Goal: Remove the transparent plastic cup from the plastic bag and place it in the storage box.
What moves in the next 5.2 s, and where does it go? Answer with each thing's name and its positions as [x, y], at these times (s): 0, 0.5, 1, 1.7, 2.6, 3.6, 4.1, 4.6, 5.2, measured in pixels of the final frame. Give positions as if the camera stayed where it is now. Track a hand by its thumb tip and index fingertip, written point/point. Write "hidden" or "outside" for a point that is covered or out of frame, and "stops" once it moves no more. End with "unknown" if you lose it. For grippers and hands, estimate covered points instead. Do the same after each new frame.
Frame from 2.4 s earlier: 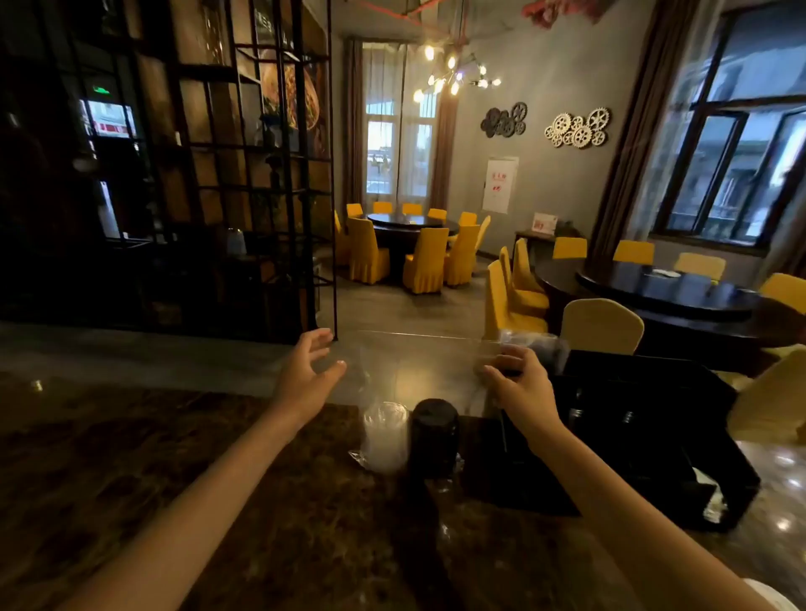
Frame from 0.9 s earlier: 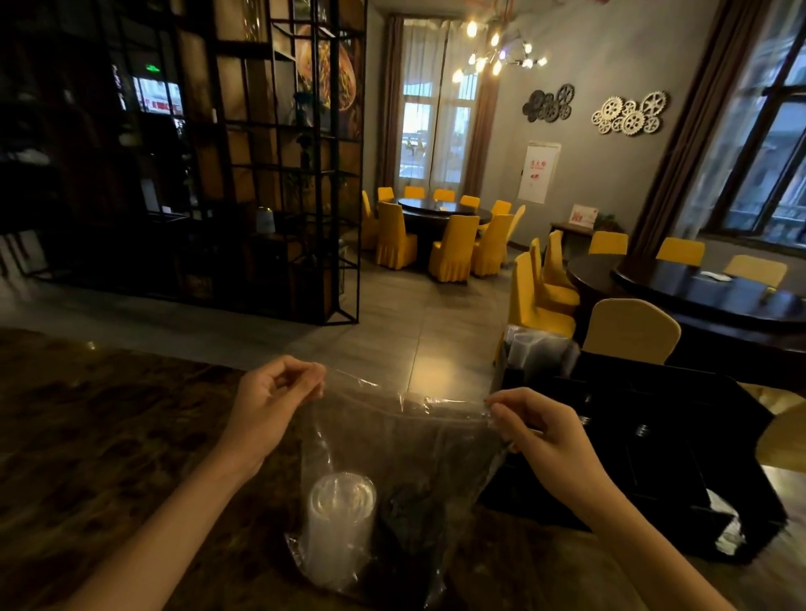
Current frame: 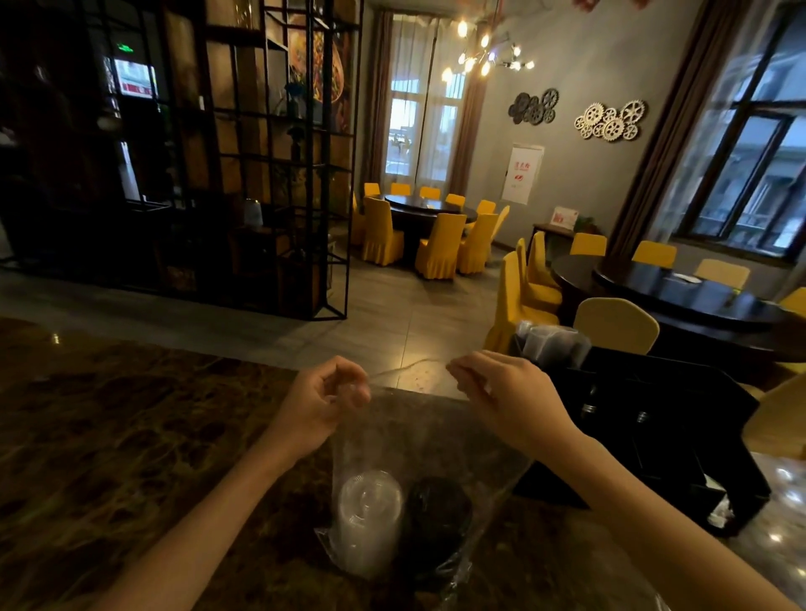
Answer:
clear plastic zip bag: [409, 472] [416, 476] [433, 472] [425, 470] [421, 476] [422, 494] [443, 494] [467, 486] [471, 484]
stack of transparent plastic cups: [368, 522] [370, 518] [383, 495] [386, 494] [383, 493] [386, 502] [403, 498] [415, 488] [415, 493]
stack of black cup lids: [435, 527] [436, 522] [452, 517] [467, 542] stops
left hand: [374, 388]/[369, 384] [370, 363]/[380, 370] [410, 345]/[422, 354] [381, 513]/[358, 421] [384, 532]/[371, 456] [378, 541]/[372, 472] [399, 531]/[387, 461] [405, 519]/[399, 474] [392, 473]/[407, 469]
right hand: [454, 369]/[448, 364] [443, 387]/[424, 376] [427, 442]/[425, 418] [399, 468]/[396, 443] [392, 480]/[363, 401] [395, 473]/[387, 451] [421, 475]/[418, 455] [437, 467]/[434, 449] [436, 480]/[430, 459]

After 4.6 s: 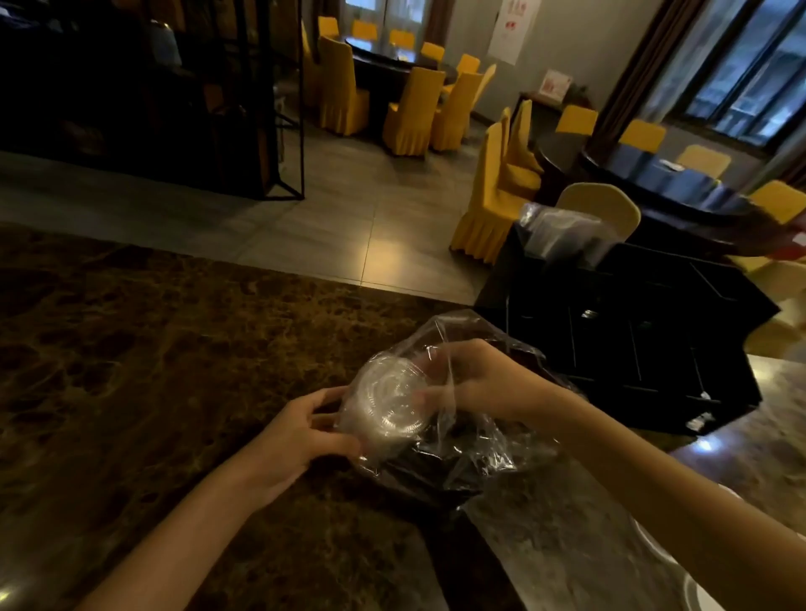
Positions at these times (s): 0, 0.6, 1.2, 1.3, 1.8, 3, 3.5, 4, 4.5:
clear plastic zip bag: [451, 416] [436, 408] [440, 405] [445, 407] [449, 425] [423, 422] [414, 426] [415, 420] [420, 416]
stack of transparent plastic cups: [384, 406] [394, 412] [408, 431] [410, 433] [410, 452] [384, 451] [372, 463] [364, 454] [374, 452]
left hand: [373, 459]/[365, 397] [356, 402]/[375, 394] [360, 409]/[373, 390] [367, 405]/[381, 394] [374, 391]/[379, 383] [350, 401]/[362, 410] [342, 414]/[348, 419] [337, 416]/[344, 422] [331, 405]/[342, 409]
right hand: [415, 397]/[411, 371] [413, 411]/[405, 381] [427, 448]/[401, 376] [426, 456]/[400, 376] [428, 484]/[396, 368] [409, 469]/[360, 383] [403, 482]/[351, 403] [382, 467]/[364, 412] [381, 481]/[340, 399]

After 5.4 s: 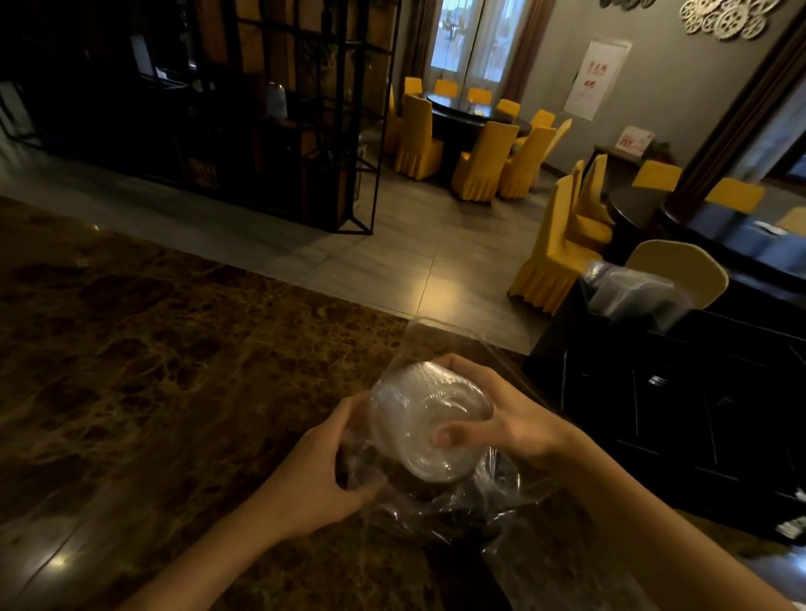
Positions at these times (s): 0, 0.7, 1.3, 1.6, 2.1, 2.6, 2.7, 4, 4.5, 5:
clear plastic zip bag: [447, 460] [438, 475] [472, 469] stops
stack of transparent plastic cups: [428, 422] [459, 350] [533, 301] [595, 277] [696, 303] [803, 369] [801, 368] [636, 400] [625, 397] [618, 390]
left hand: [399, 482]/[386, 391] [399, 446]/[387, 351] [506, 368]/[455, 240] [632, 258]/[550, 185] [772, 271]/[695, 223] outside/[786, 322] outside/[774, 347] [608, 435]/[598, 426] [557, 421]/[581, 428] [556, 431]/[598, 437]
right hand: [436, 431]/[421, 376] [475, 341]/[443, 335] [568, 288]/[512, 289] [616, 260]/[557, 254] [765, 259]/[653, 264] outside/[761, 325] outside/[765, 328] [667, 360]/[667, 355] [660, 401]/[639, 362] [646, 400]/[627, 363]

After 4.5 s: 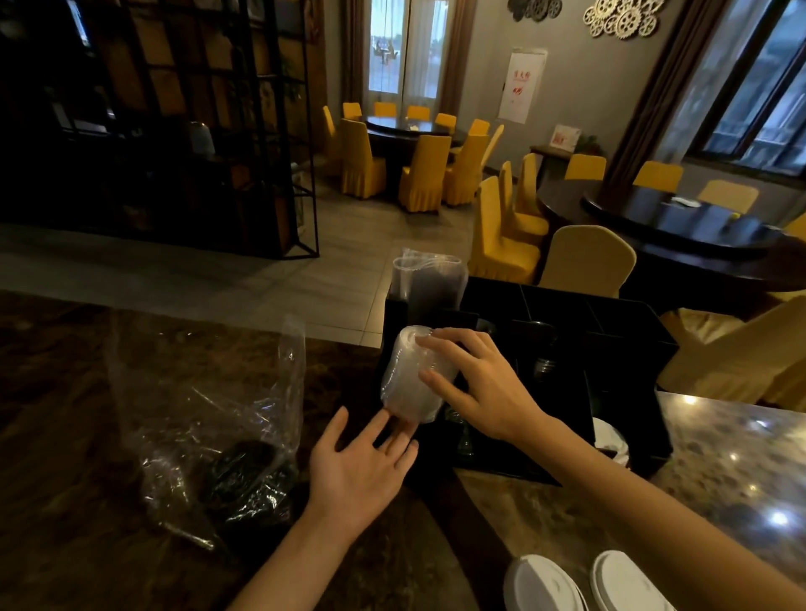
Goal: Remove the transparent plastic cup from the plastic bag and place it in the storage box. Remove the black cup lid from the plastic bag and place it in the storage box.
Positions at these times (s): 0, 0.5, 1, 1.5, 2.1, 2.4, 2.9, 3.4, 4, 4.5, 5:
clear plastic zip bag: [214, 428] [214, 428] [214, 428] [214, 428] [214, 428] [214, 428] [204, 471] [221, 498] [241, 482] [270, 448] [315, 457]
stack of transparent plastic cups: [418, 374] [413, 369] [404, 390] [398, 400] [394, 395] stops
stack of black cup lids: [247, 486] [247, 486] [247, 486] [247, 486] [247, 486] [247, 486] [247, 486] [247, 486] [247, 486] [247, 486] [262, 494]
left hand: [356, 408]/[396, 412] [351, 418]/[406, 418] [337, 442]/[398, 443] [339, 448]/[389, 456] [345, 423]/[391, 421] [311, 376]/[352, 355] [162, 376]/[198, 373] [203, 519]/[236, 450] [108, 425]/[139, 388] [199, 514]/[190, 504] [249, 546]/[233, 475]
right hand: [425, 372]/[419, 338] [424, 373]/[415, 342] [414, 401]/[406, 375] [407, 418]/[399, 392] [401, 403]/[385, 361] [372, 370]/[361, 318] [250, 380]/[228, 378] [244, 484]/[222, 460] [244, 448]/[221, 434] [247, 465]/[226, 426] [289, 502]/[281, 427]

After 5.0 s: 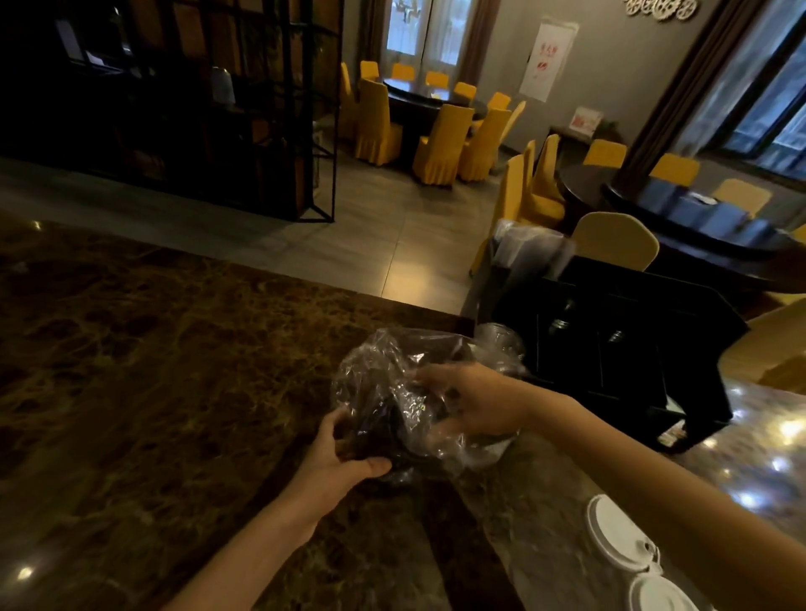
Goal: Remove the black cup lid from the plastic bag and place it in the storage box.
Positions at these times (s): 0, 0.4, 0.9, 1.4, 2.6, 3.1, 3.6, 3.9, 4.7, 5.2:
clear plastic zip bag: [422, 401] [435, 415] [438, 504] [430, 500] [402, 478] [330, 424] [325, 413] [329, 427] [326, 417] [326, 417]
stack of black cup lids: [393, 426] [380, 451] [379, 469] [378, 488] hidden [426, 441] [483, 422] [516, 391] [610, 369] [626, 349]
left hand: [392, 466]/[356, 410] [349, 431]/[351, 409] [354, 426]/[365, 425] [348, 426]/[363, 418] [316, 401]/[320, 385] [233, 369]/[240, 356] [212, 375]/[216, 361] [255, 342]/[243, 318] [565, 382]/[564, 360] [580, 390]/[575, 372]
right hand: [425, 433]/[405, 371] [413, 458]/[405, 416] unknown

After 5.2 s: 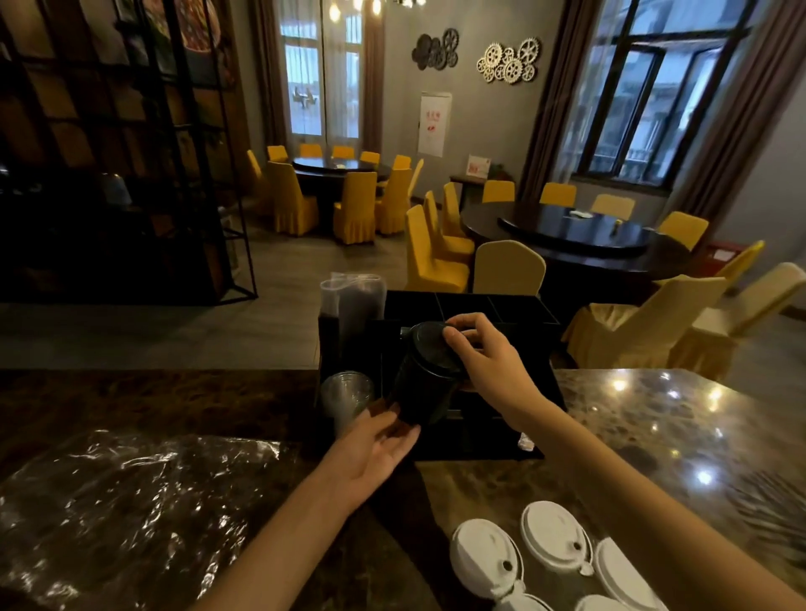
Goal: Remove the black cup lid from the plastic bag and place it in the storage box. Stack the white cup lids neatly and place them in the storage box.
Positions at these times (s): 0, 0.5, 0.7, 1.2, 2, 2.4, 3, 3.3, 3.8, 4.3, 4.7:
stack of black cup lids: [428, 372] [425, 367] [424, 368] [423, 369] [416, 386] [410, 391] stops
white cup lid: [485, 557] [485, 557] [485, 557] [485, 557] [485, 557] [485, 557] [485, 557] [485, 557] [485, 557] [476, 548] [506, 609]
white cup lid: [523, 605] [523, 605] [523, 605] [523, 605] [523, 605] [523, 605] [523, 605] [523, 605] [523, 605] outside outside
left hand: [401, 421]/[398, 404] [409, 414]/[414, 402] [405, 418]/[411, 407] [397, 431]/[407, 426] [359, 449]/[401, 455] [351, 455]/[399, 464] [366, 440]/[402, 443] [437, 501]/[436, 458] [499, 600]/[491, 499] [490, 589]/[474, 500] outside/[505, 553]
right hand: [446, 326]/[445, 322] [435, 343]/[442, 313] [430, 345]/[440, 315] [426, 353]/[428, 325] [418, 394]/[412, 368] [413, 401]/[402, 378] [426, 412]/[418, 374] [472, 452]/[471, 406] outside/[551, 579] outside/[553, 586] outside/[566, 560]

